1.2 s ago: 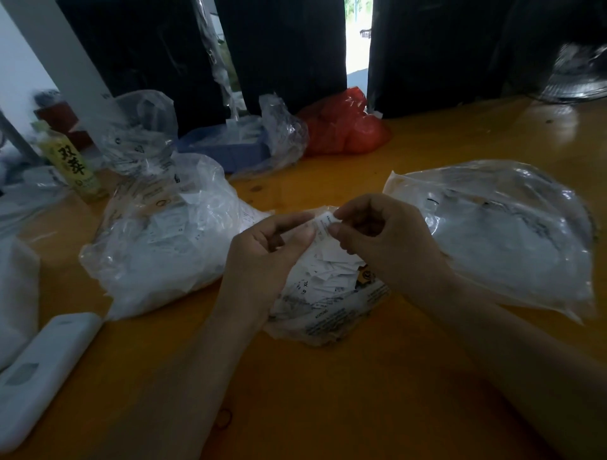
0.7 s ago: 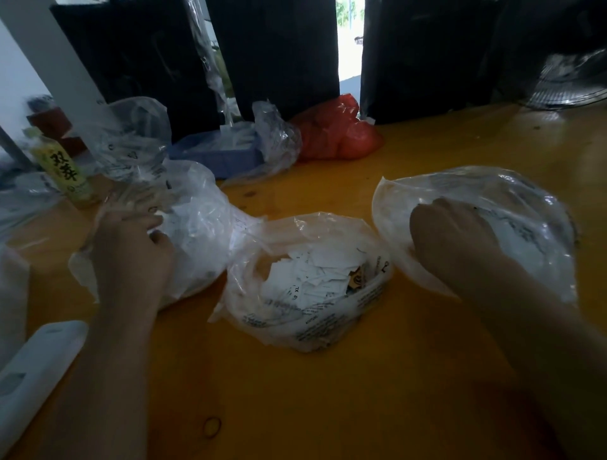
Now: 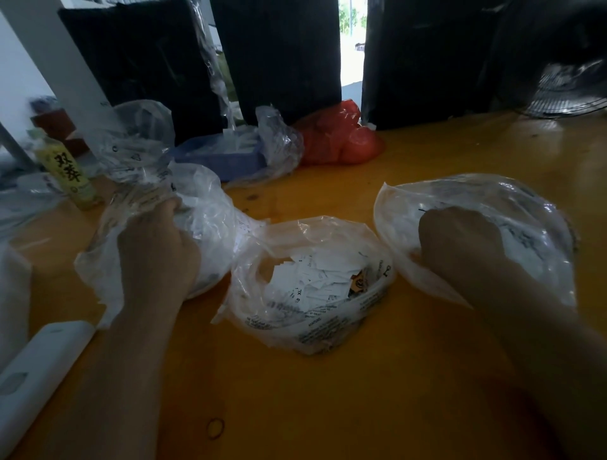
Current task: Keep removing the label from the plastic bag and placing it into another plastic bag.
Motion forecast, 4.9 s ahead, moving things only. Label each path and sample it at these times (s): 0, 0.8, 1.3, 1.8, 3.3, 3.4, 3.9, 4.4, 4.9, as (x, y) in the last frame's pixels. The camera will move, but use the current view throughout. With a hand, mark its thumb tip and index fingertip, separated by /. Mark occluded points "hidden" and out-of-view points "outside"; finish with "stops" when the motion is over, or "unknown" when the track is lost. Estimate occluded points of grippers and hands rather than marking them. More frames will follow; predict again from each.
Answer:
white XL size label: hidden hidden hidden hidden (345, 211) (340, 217) (327, 235) (317, 236) (306, 241)
small clear plastic sleeve: hidden (319, 245) (315, 249) (306, 247) (305, 238) (306, 238) (304, 240) (302, 246) (302, 245)
left hand: (174, 230)/(177, 197) (311, 232)/(332, 264) (311, 244)/(311, 236) (298, 243)/(299, 236) (297, 237)/(303, 231) stops
right hand: (410, 251)/(435, 242) (322, 239)/(326, 265) (319, 238)/(322, 248) (332, 250)/(328, 252) (347, 215)/(354, 213) (342, 220)/(351, 218) (328, 239)/(332, 237) (327, 229)/(334, 218) (310, 242)/(317, 229)

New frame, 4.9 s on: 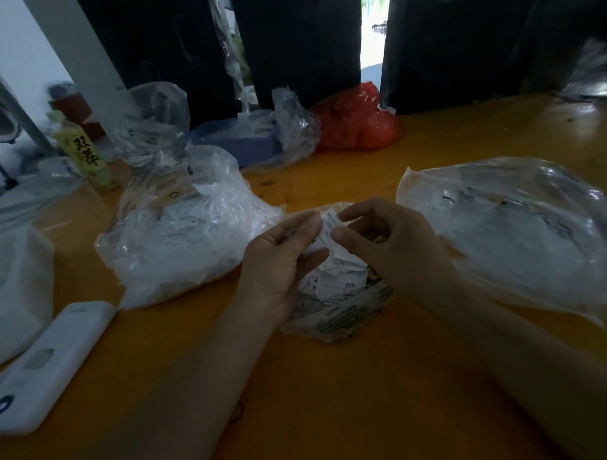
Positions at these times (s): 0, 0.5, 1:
white XL size label: (327, 227) (329, 219) (263, 181)
small clear plastic sleeve: (323, 230) (327, 221) (261, 183)
left hand: (319, 219)/(322, 214) (328, 224)/(327, 204) (255, 189)/(249, 161)
right hand: (333, 227)/(339, 214) (355, 210)/(356, 205) (359, 205)/(361, 202)

